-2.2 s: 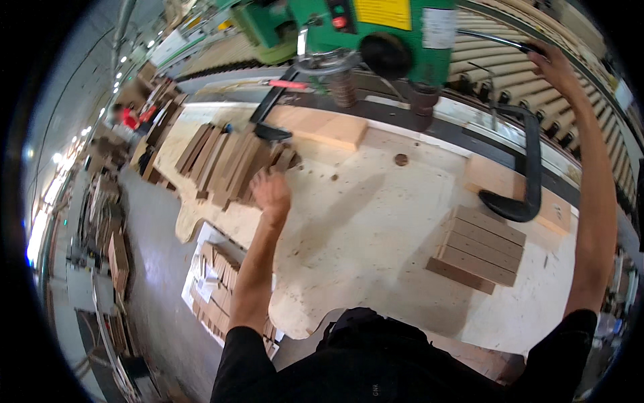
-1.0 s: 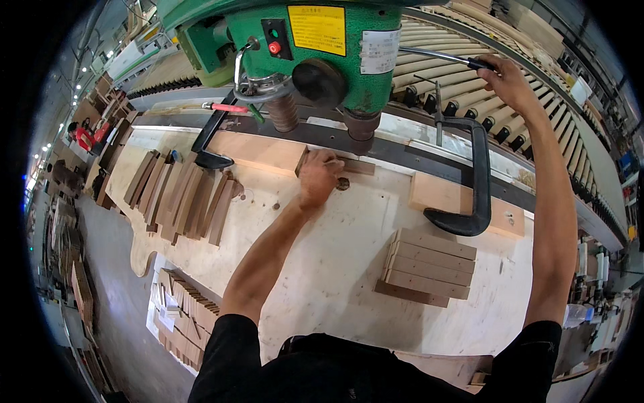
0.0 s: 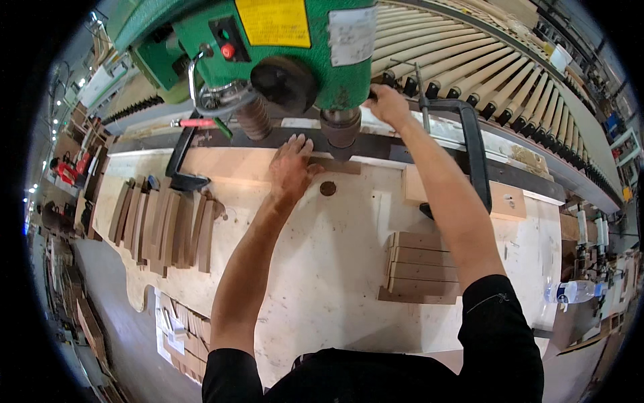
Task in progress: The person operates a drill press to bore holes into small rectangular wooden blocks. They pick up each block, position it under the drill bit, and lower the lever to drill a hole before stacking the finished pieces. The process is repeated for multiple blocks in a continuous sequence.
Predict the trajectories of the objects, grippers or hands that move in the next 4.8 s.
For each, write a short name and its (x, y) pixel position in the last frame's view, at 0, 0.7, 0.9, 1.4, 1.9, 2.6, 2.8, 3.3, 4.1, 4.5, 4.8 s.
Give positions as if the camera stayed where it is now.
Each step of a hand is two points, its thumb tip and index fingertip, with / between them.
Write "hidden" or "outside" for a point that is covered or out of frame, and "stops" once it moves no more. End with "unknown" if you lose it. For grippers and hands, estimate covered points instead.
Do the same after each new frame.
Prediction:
drill press feed lever: (371, 94) (405, 70) (416, 63) (442, 47) (463, 45) (391, 84) (377, 93) hidden hidden hidden (419, 32)
small rectangular wooden block: (328, 165) (331, 162) (339, 175) (344, 162) (387, 163) (366, 170) (370, 167) (348, 183) (425, 298) stops
left hand: (318, 169)/(308, 142) (319, 158)/(312, 139) (328, 179)/(318, 153) (324, 160)/(318, 160) (365, 160)/(360, 153) (333, 172)/(331, 166) (336, 166)/(335, 160) (306, 192)/(308, 182) (379, 295)/(368, 269) (389, 292)/(375, 266) (340, 283)/(323, 261)
right hand: (360, 103)/(369, 91) (362, 99)/(366, 84) (382, 109)/(380, 101) (465, 56)/(466, 45) (486, 64)/(486, 51) (359, 100)/(369, 90) (365, 99)/(376, 86) (455, 35)/(453, 28) (455, 40)/(455, 36) (460, 41)/(461, 29) (452, 42)/(456, 28)

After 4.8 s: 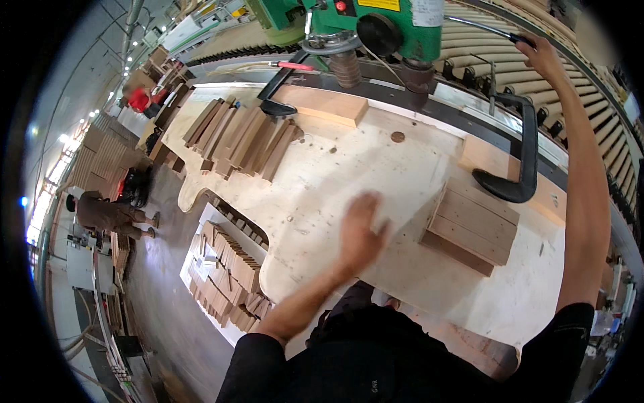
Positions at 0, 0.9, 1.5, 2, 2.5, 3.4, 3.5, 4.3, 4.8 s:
drill press feed lever: (490, 29) (490, 32) (472, 74) (463, 74) (490, 24) hidden hidden (476, 22) (483, 21)
small rectangular wooden block: (279, 153) (400, 121) (405, 114) (403, 115) (419, 124) (435, 130) (434, 128) (328, 212) (458, 253)
left hand: (386, 222)/(378, 194) (382, 128)/(392, 123) (388, 119)/(393, 102) (386, 120)/(389, 103) (411, 130)/(393, 117) (409, 128)/(407, 123) (406, 129)/(405, 125) (304, 242)/(312, 240) (410, 247)/(420, 231)
right hand: (515, 41)/(521, 31) (518, 44)/(521, 38) (468, 88)/(477, 82) (460, 87)/(469, 81) (517, 35)/(517, 26) (440, 82)/(450, 74) (441, 82)/(450, 73) (514, 34)/(517, 30) (512, 34)/(513, 31)

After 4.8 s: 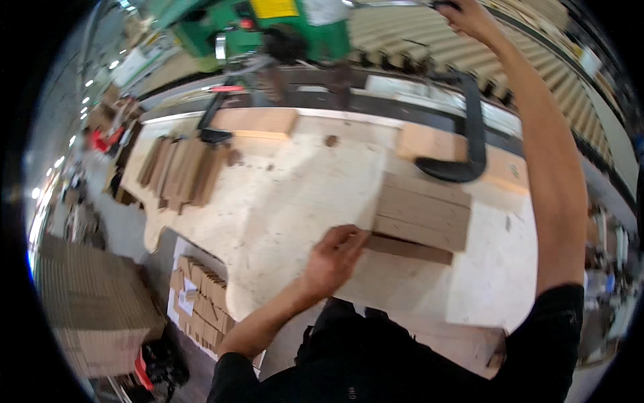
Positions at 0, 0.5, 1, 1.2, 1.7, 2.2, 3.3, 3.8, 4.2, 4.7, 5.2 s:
drill press feed lever: (404, 3) (415, 10) (433, 8) (457, 15) (426, 11) (410, 10) (405, 57) (395, 68) (419, 6) (413, 5) (401, 50)
small rectangular wooden block: hidden hidden hidden (207, 165) (221, 163) (327, 142) (342, 123) (344, 122) (345, 123) (371, 128) (370, 126)
left hand: (360, 251)/(365, 234) (372, 252)/(374, 228) (239, 198)/(237, 186) (217, 188)/(208, 175) (221, 184)/(217, 174) (317, 147)/(318, 139) (331, 124)/(327, 106) (333, 125)/(330, 106) (340, 127)/(329, 124) (363, 132)/(348, 120) (342, 126)/(340, 122)
right hand: (438, 8)/(440, 5) (448, 16)/(452, 9) (456, 16)/(458, 6) (465, 24)/(473, 14) (450, 16)/(456, 12) (442, 17)/(444, 10) (408, 72)/(415, 63) (382, 74)/(392, 62) (452, 11)/(452, 2) (445, 9)/(444, 1) (406, 70)/(416, 65)

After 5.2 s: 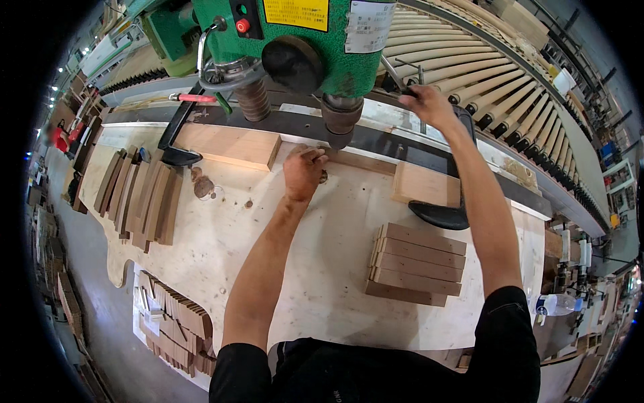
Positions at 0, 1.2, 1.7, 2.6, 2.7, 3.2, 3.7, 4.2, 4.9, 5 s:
small rectangular wooden block: (357, 161) (324, 240) (312, 263) (336, 291) stops
small rectangular wooden block: hidden hidden (407, 318) (407, 318) (407, 318) (407, 318) (408, 318) (416, 276) stops
left hand: (323, 157)/(321, 151) (271, 248)/(276, 233) (264, 288)/(265, 271) (385, 261)/(388, 232) (388, 262)/(373, 220) (396, 255)/(375, 212) (364, 326)/(367, 310) (374, 271)/(364, 242) (395, 258)/(377, 213) (394, 256)/(375, 214)
right hand: (399, 100)/(408, 94) (456, 48)/(458, 47) (450, 43)/(451, 39) (496, 245)/(476, 214) (498, 249)/(480, 217) (497, 243)/(470, 209) (437, 324)/(443, 306) (452, 282)/(470, 260) (484, 262)/(455, 230) (483, 261)/(455, 229)

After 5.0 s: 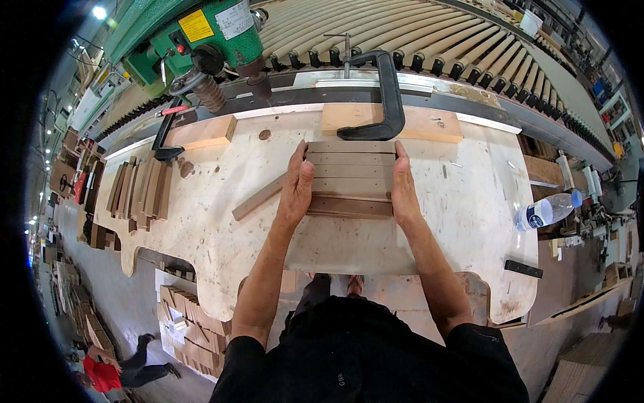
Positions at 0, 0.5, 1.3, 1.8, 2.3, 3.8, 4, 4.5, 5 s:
small rectangular wooden block: (262, 196) (262, 196) (360, 209) (348, 208) (350, 208) (353, 204) (343, 203) stops
left hand: (310, 164)/(304, 145) (300, 168)/(293, 150) (328, 216)/(342, 202) (366, 136)/(359, 137) (364, 145)/(355, 146) (325, 219)/(300, 170) (299, 220)/(272, 176) (156, 194)/(150, 189) (152, 196)/(147, 187)
right hand: (412, 157)/(393, 147) (415, 162)/(397, 148) (432, 234)/(422, 213) (377, 227)/(346, 229) (389, 220)/(366, 211) (416, 170)/(395, 160) (457, 161)/(407, 132) (287, 217)/(270, 212) (215, 142)/(223, 135)

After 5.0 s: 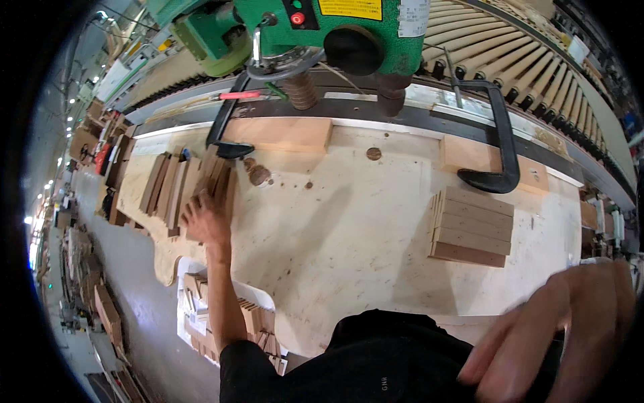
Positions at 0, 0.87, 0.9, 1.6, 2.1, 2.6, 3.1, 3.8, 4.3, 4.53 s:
drill press feed lever: hidden hidden hidden (462, 19) (414, 69) (439, 57) (461, 22) (439, 64) (442, 53) (444, 47)
small rectangular wooden block: (207, 179) (373, 134) (373, 134) (373, 134) (372, 137) (378, 133) (385, 137) (403, 139) stops
left hand: (209, 202)/(203, 190) (360, 141)/(361, 128) (359, 140)/(360, 125) (358, 136)/(355, 112) (356, 139)/(354, 114) (358, 135)/(356, 115) (371, 141)/(362, 129) (372, 139)/(373, 134) stops
right hand: (549, 290)/(519, 255) outside outside (497, 22)/(492, 18) (410, 82)/(415, 68) (452, 77)/(455, 66) (493, 33)/(491, 24) (443, 80)/(448, 69) (400, 79)/(410, 70) (458, 70)/(464, 63)

